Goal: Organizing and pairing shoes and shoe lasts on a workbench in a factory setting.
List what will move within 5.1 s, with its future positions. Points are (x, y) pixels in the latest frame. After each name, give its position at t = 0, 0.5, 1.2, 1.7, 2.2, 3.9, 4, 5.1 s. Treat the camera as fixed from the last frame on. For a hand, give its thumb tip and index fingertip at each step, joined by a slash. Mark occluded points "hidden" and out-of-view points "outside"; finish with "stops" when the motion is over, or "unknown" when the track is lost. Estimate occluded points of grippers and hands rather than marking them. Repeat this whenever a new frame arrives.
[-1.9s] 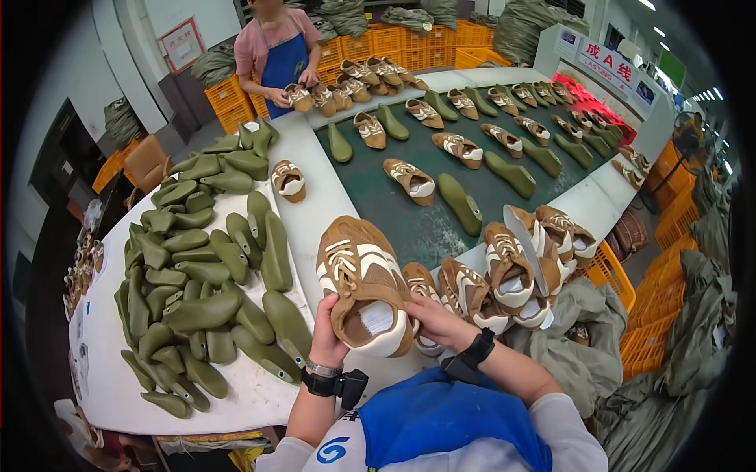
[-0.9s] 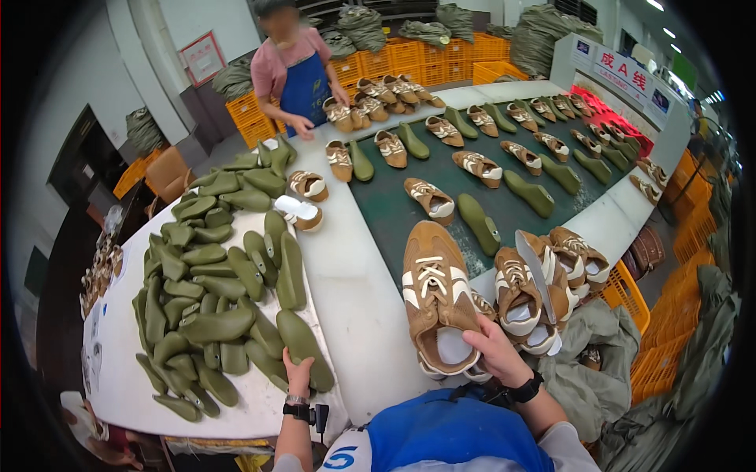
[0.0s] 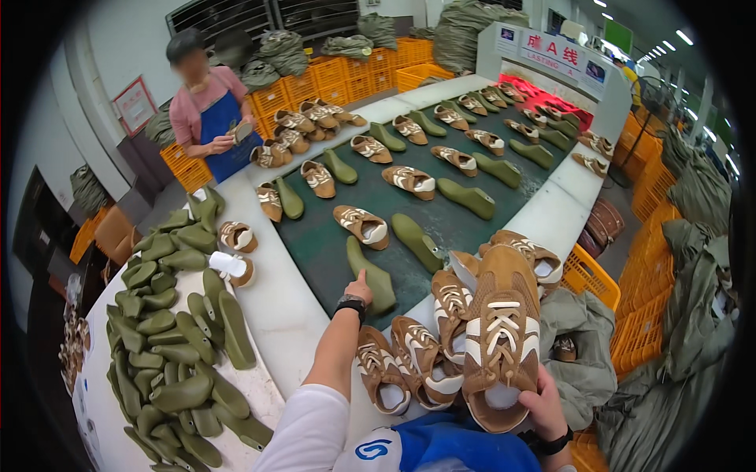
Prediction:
brown sneaker with white stripes: (502, 336) (506, 332) (493, 331) (455, 296) (353, 332) (329, 244) stops
green shoe last: (370, 274) (373, 263) (351, 265) (378, 265) stops
green shoe last: (244, 427) (244, 427) (244, 427) (244, 427) (244, 427) (244, 427) (244, 427) (269, 434)
left hand: (369, 289)/(361, 270) (389, 310)/(405, 288) (380, 292)/(369, 277) (406, 326)/(401, 293) (364, 380)/(353, 344) (338, 288)/(321, 272) (336, 292)/(322, 274) (299, 445)/(274, 435)
right hand: (517, 398)/(516, 358) (520, 386)/(520, 357) (511, 383)/(509, 352) (473, 350)/(470, 322) (393, 358)/(385, 336) (512, 353)/(512, 343) (511, 351)/(512, 340) (266, 408)/(260, 390)

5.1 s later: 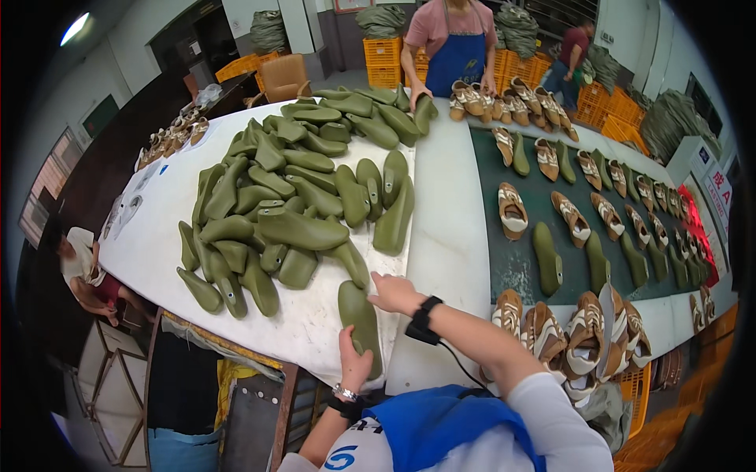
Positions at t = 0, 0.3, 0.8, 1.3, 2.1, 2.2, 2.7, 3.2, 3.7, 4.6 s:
green shoe last: (359, 324) (358, 325) (381, 312) (418, 290) (440, 280) stops
green shoe last: (347, 258) (345, 253) (428, 299) (452, 285) (481, 264) (479, 264) (472, 252) (481, 188) (481, 188) (459, 264)
green shoe last: (302, 230) (302, 230) (302, 230) (302, 230) (302, 230) (302, 230) (302, 230) (302, 230) (314, 246) (333, 270)
green shoe last: (395, 217) (395, 217) (395, 217) (395, 217) (399, 238) (411, 254) (412, 272) stops
green shoe last: (395, 177) (395, 177) (395, 177) (395, 177) (395, 177) (395, 177) (395, 177) (383, 176) (424, 187) (462, 206)
green shoe last: (370, 188) (370, 188) (370, 188) (370, 188) (370, 188) (370, 188) (370, 188) (370, 188) (403, 183) (442, 188)
green shoe last: (351, 195) (351, 195) (351, 195) (351, 195) (351, 195) (351, 195) (351, 195) (338, 197) (382, 190) (415, 200)
left hand: (367, 352)/(353, 328) (365, 354)/(350, 333) (375, 340)/(366, 316) (427, 321)/(415, 295) (388, 282)/(387, 246) (397, 297)/(389, 260) (408, 285)/(391, 259) (359, 208)/(339, 194) (397, 198)/(384, 186) (332, 298)/(322, 270)
right hand: (372, 300)/(377, 281) (362, 277)/(373, 261) (441, 260)/(440, 255) (456, 288)/(462, 288) (460, 298)/(461, 281) (459, 296)/(460, 276) (456, 291)/(455, 267) (378, 200)/(379, 179) (419, 213)/(418, 197) (437, 296)/(442, 276)

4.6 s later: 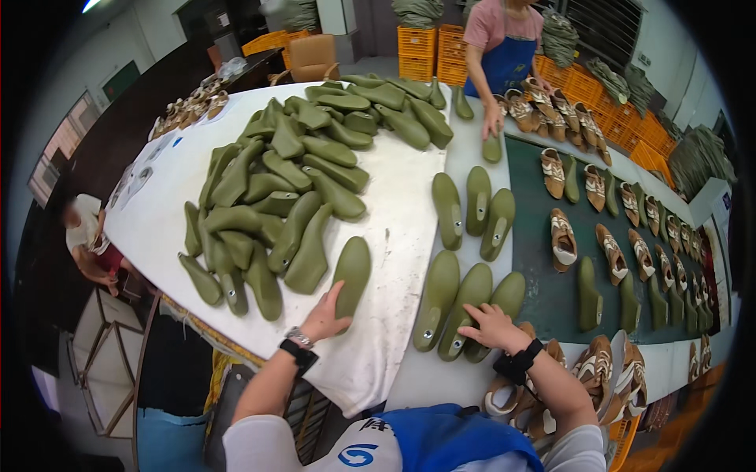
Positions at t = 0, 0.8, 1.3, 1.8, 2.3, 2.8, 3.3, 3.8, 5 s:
green shoe last: (499, 310) (508, 313) (509, 309) (512, 321) stops
green shoe last: (350, 281) (407, 306) stops
green shoe last: (310, 251) (317, 239) (376, 292) stops
green shoe last: (294, 231) (294, 231) (294, 231) (345, 269) hidden hidden hidden hidden hidden
gray-green woven sack: hidden hidden hidden hidden outside outside outside (561, 471) outside
left hand: (345, 313)/(338, 281) (329, 277)/(313, 243) (348, 272)/(333, 256) (329, 298)/(326, 293) (406, 326)/(395, 296) (512, 449)/(528, 442) outside/(577, 464) (579, 443)/(585, 437) outside
right hand: (461, 328)/(468, 304) (459, 323)/(474, 307) (465, 322)/(478, 307) (456, 324)/(471, 311) (468, 339)/(480, 321) outside outside (569, 456)/(564, 456) outside

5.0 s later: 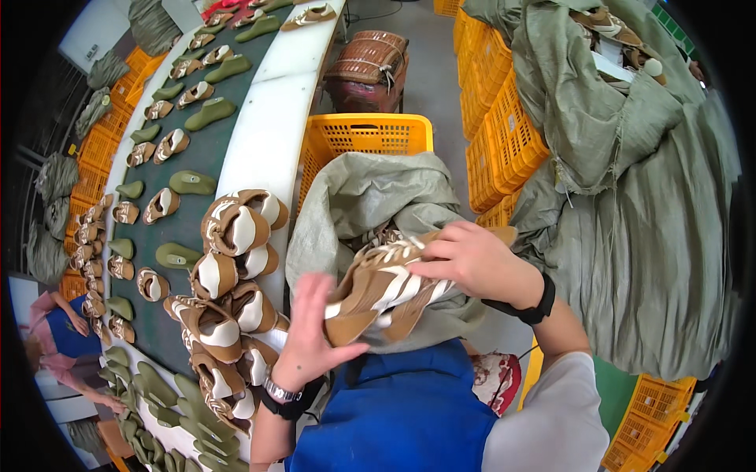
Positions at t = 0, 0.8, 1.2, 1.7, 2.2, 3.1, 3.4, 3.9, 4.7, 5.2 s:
bunch of brown sneakers: (396, 283) (367, 305) (338, 332) (317, 312) (299, 315) (324, 339) (363, 314) (356, 327) (102, 411) (135, 396)
left hand: (348, 331)/(321, 281) (290, 330)/(304, 309) (235, 345)/(274, 312) (229, 347)/(264, 307) (208, 356)/(226, 317) (289, 340)/(310, 338) (293, 348)/(329, 329) (320, 416)/(316, 358) (113, 416)/(105, 413) (138, 417)/(130, 412)
right hand: (445, 273)/(425, 260) (379, 224)/(368, 216) (366, 278)/(346, 263) (393, 250)/(372, 247) (406, 230)/(397, 233) (438, 188)/(428, 191) (413, 217)/(401, 225) (377, 247)/(370, 230) (318, 256)/(315, 252) (400, 279)/(402, 281)

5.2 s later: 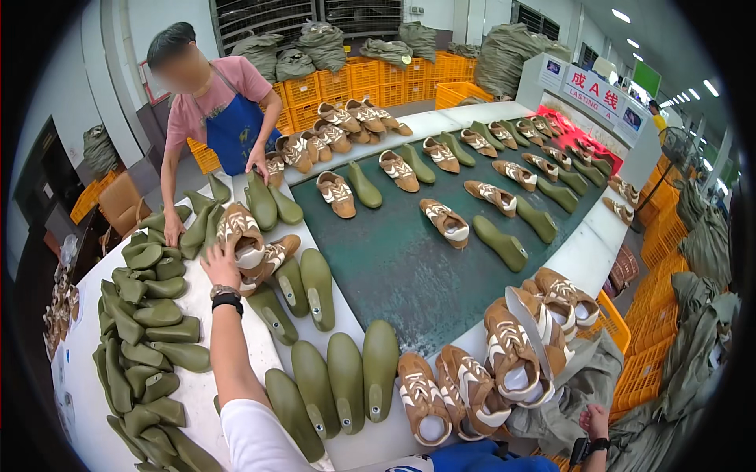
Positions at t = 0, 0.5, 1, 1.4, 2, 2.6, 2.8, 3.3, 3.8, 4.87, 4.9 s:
gray-green woven sack: (573, 395) (569, 391) (558, 396) stops
bunch of brown sneakers: hidden hidden hidden (558, 380) (554, 386) (555, 417) (556, 427) (564, 427) (546, 431) (536, 440) (535, 441)
left hand: (229, 259)/(227, 244) (450, 423)/(458, 405) (541, 412)/(551, 395) (522, 393)/(529, 367) (550, 398)/(555, 378) (558, 402)/(550, 388) (562, 421)/(557, 398) (569, 434)/(566, 412) (562, 442)/(559, 436) (538, 455)/(535, 445) (537, 457)/(534, 447)
right hand: (591, 406)/(589, 408) (537, 409)/(547, 396) (539, 407)/(535, 407) (576, 346)/(577, 344) (565, 366)/(563, 369) (547, 375)/(546, 370) (543, 382)/(539, 379) (576, 411)/(578, 404) (542, 397)/(540, 396) (636, 406)/(641, 404) (626, 418)/(633, 412)

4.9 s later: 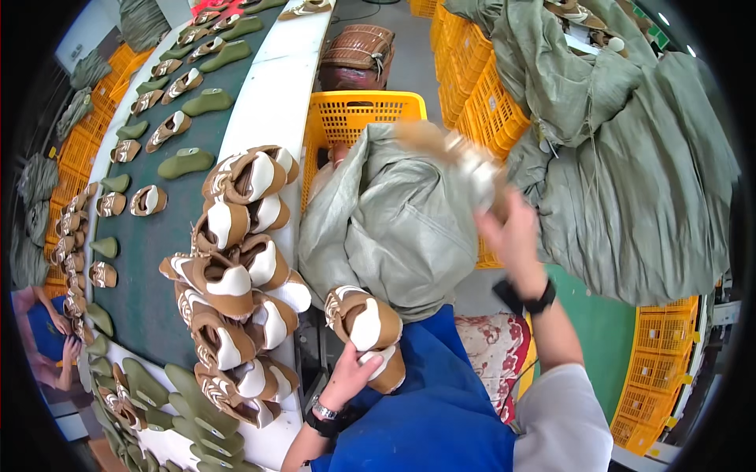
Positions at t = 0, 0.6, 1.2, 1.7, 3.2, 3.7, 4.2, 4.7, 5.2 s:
gray-green woven sack: (390, 224) (393, 225) (405, 226) (414, 154) (377, 184) (374, 183) (363, 213) (322, 318) (322, 318)
bunch of brown sneakers: (365, 334) (351, 377) (351, 379) (361, 367) (363, 386) (364, 388) (364, 396) outside outside
left hand: (380, 355)/(374, 338) (343, 386)/(349, 377) (315, 385)/(340, 378) (325, 379)/(343, 370) (325, 394)/(346, 404) (335, 384)/(352, 377) (340, 383)/(352, 369) outside outside
right hand: (471, 218)/(479, 201) (400, 271)/(425, 248) (493, 183)/(486, 177) (356, 26)/(334, 25) (382, 268)/(386, 266) (370, 192)/(377, 185) (374, 187)/(373, 189) (282, 396)/(273, 389) outside

